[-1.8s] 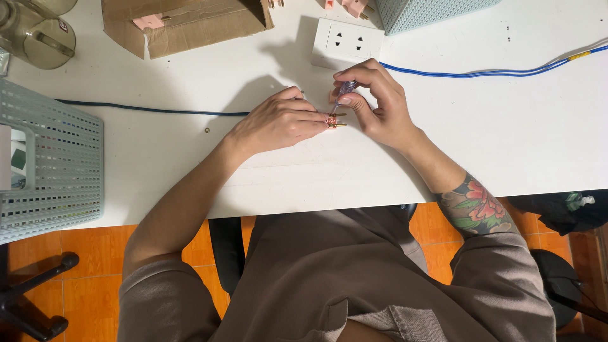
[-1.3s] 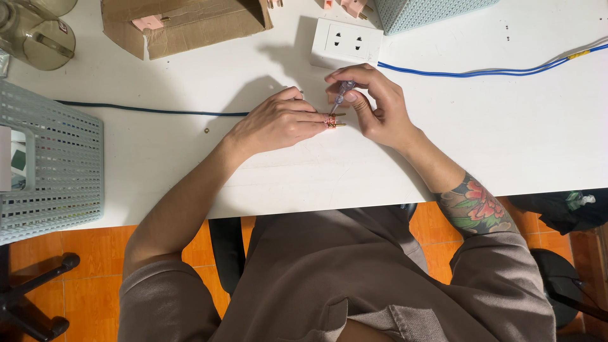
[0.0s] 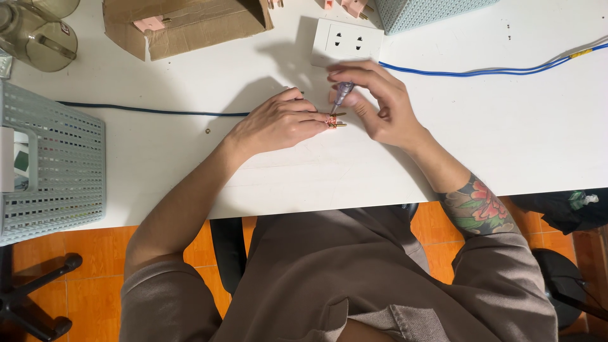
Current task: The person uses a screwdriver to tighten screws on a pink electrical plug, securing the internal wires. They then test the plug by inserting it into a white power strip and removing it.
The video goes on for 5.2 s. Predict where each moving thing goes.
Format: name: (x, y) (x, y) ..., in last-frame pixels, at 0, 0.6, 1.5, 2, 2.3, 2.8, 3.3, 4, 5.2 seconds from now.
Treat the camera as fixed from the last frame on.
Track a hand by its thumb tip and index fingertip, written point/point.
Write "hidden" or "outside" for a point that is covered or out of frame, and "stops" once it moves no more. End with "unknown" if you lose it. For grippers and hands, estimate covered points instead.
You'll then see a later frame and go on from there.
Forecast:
clear purple screwdriver: (341, 95) (339, 94) (340, 93) (340, 95) (340, 94) (339, 95) (343, 102) (341, 103) (336, 108)
right hand: (345, 94)/(332, 77) (342, 96)/(332, 73) (337, 95)/(329, 78) (335, 99)/(327, 83) (333, 103)/(330, 78) (339, 100)/(329, 72) (342, 101)/(333, 84) (337, 109)/(331, 94) (340, 105)/(324, 98)

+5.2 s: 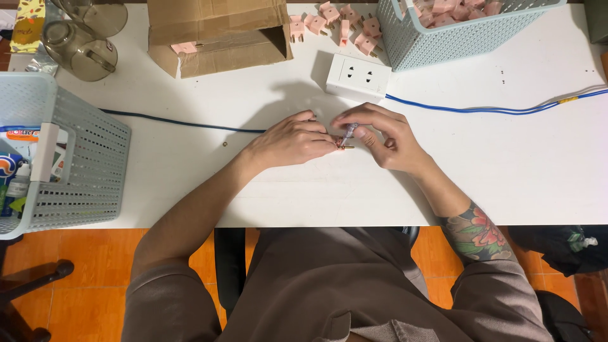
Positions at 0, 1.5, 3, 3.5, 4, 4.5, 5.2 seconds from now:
clear purple screwdriver: (349, 133) (352, 133) (353, 131) (353, 129) (367, 135) (361, 140) (373, 134)
dark blue cable: (184, 123) (184, 121) (192, 127) (192, 126) (190, 127) (189, 127) (164, 136)
left hand: (332, 148)/(326, 151) (332, 148)/(329, 149) (333, 146)/(335, 152) (332, 147)/(334, 152) (327, 146)/(327, 141) (321, 140)/(320, 137) (255, 111)/(269, 103)
right hand: (352, 131)/(338, 124) (347, 139)/(339, 124) (358, 130)/(341, 114) (346, 138)/(342, 118) (343, 150)/(347, 130) (338, 155)/(344, 140) (356, 146)/(358, 134)

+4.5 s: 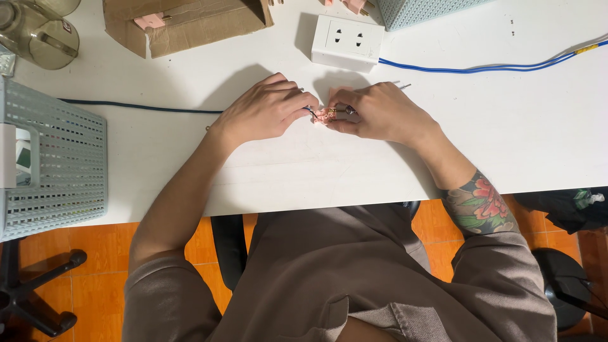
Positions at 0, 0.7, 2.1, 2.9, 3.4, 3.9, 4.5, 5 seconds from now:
clear purple screwdriver: (353, 108) (368, 101) (362, 108) (360, 110) stops
dark blue cable: (157, 108) (135, 120) (168, 113) stops
left hand: (310, 111)/(309, 108) (236, 84)/(251, 74) (335, 112)/(333, 111) (337, 112)/(334, 112) (338, 115)/(336, 111) (331, 127)/(332, 113) (329, 130)/(329, 112) (289, 105)/(285, 85)
right hand: (330, 126)/(336, 110) (350, 115)/(351, 101) (347, 114)/(357, 114) (345, 117)/(354, 112) (345, 118)/(354, 115) (348, 118)/(355, 116) (349, 116)/(352, 111) (336, 133)/(339, 105)

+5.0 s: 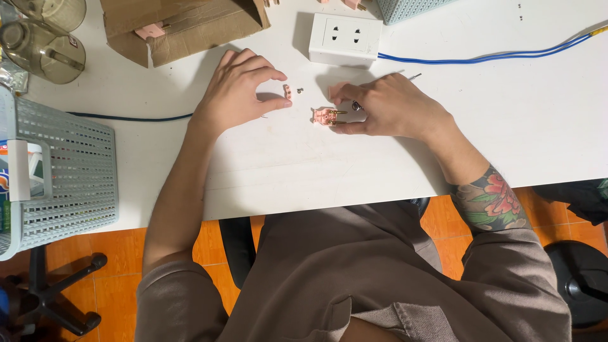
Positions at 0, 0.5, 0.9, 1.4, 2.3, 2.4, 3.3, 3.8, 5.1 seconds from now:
clear purple screwdriver: (358, 106) (355, 93) (351, 78) (361, 70) (345, 85) (345, 85) (337, 91) (336, 89) hidden
small pink clamp piece: (287, 92) (328, 107) (332, 110) (331, 109) stops
left hand: (288, 104)/(283, 84) (332, 119)/(325, 103) (336, 119)/(328, 108) (333, 116)/(328, 108) (332, 115)/(318, 111) (332, 116)/(317, 111) (331, 115)/(314, 116) (331, 118)/(314, 113) (324, 123)/(319, 87)
right hand: (336, 130)/(339, 102) (350, 101)/(338, 92) (346, 85)/(339, 58) (354, 80)/(354, 49) (351, 84)/(340, 63) (352, 85)/(339, 62) (330, 100)/(328, 74) (335, 92)/(333, 72) (356, 84)/(342, 63)

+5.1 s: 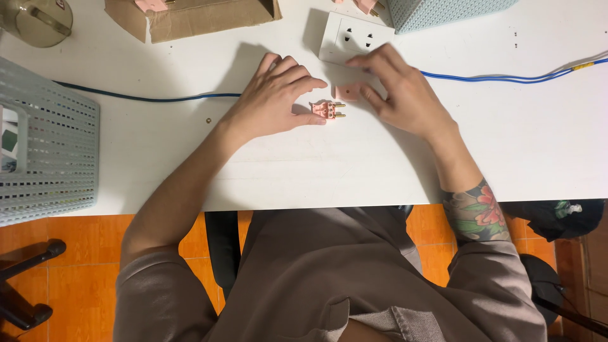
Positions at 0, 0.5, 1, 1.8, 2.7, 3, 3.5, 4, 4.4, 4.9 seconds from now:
clear purple screwdriver: hidden (360, 83) (338, 100) (340, 100) (343, 103) (345, 101) (347, 90) (327, 94) (318, 92) (334, 88)
pink plug body with brass prongs: (325, 110) (322, 111) (323, 112) (324, 112) (325, 112) (329, 109) (330, 95) (306, 45) (302, 38) (312, 52)
pink plug cover: (347, 91) (335, 90) (324, 109) (324, 109) (324, 110) (328, 108) (329, 93) (306, 43) (302, 37) (312, 51)
left hand: (324, 123)/(323, 86) (305, 112)/(302, 83) (300, 84)/(293, 74) (301, 82)/(295, 86) (325, 101)/(316, 101) (327, 109)/(319, 105) (325, 101)/(322, 97) (296, 50)/(300, 36) (292, 49)/(295, 33) (306, 65)/(302, 47)
right hand: (362, 87)/(351, 65) (337, 109)/(338, 73) (328, 122)/(321, 93) (330, 119)/(322, 88) (332, 123)/(334, 103) (332, 122)/(336, 102) (328, 106)/(334, 86) (314, 91)/(315, 85) (305, 89)/(308, 87) (320, 83)/(321, 79)

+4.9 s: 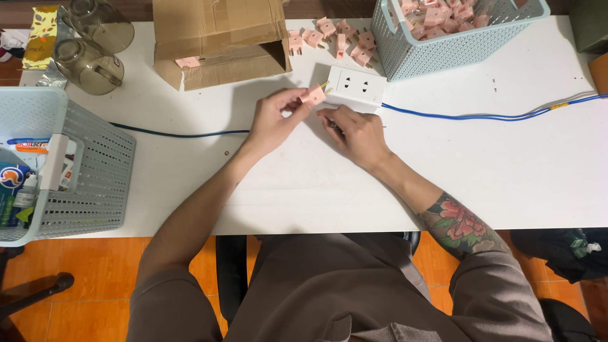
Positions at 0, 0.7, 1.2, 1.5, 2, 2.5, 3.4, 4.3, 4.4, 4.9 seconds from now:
clear purple screwdriver: (333, 124) (347, 116) (366, 99) (364, 94) (342, 99) (340, 102) (341, 104) (341, 102) (341, 102) (336, 102)
pink plug body with brass prongs: (314, 96) (323, 103) (308, 85) (304, 79) (304, 77) (299, 75) (304, 76) (314, 83) stops
pink plug cover: (314, 95) (322, 102) (308, 85) (304, 79) (304, 77) (299, 75) (304, 76) (314, 83) stops
left hand: (310, 106)/(307, 92) (325, 116)/(326, 103) (307, 95)/(306, 82) (300, 90)/(301, 78) (300, 88)/(301, 79) (288, 79)/(296, 73) (297, 85)/(301, 75) (310, 98)/(308, 87) stops
right hand: (322, 120)/(322, 117) (332, 111)/(334, 106) (354, 101)/(352, 82) (357, 98)/(372, 94) (346, 106)/(344, 96) (343, 108)/(342, 99) (342, 110)/(342, 101) (336, 110)/(340, 101) (338, 109)/(343, 105) (338, 108)/(338, 105)

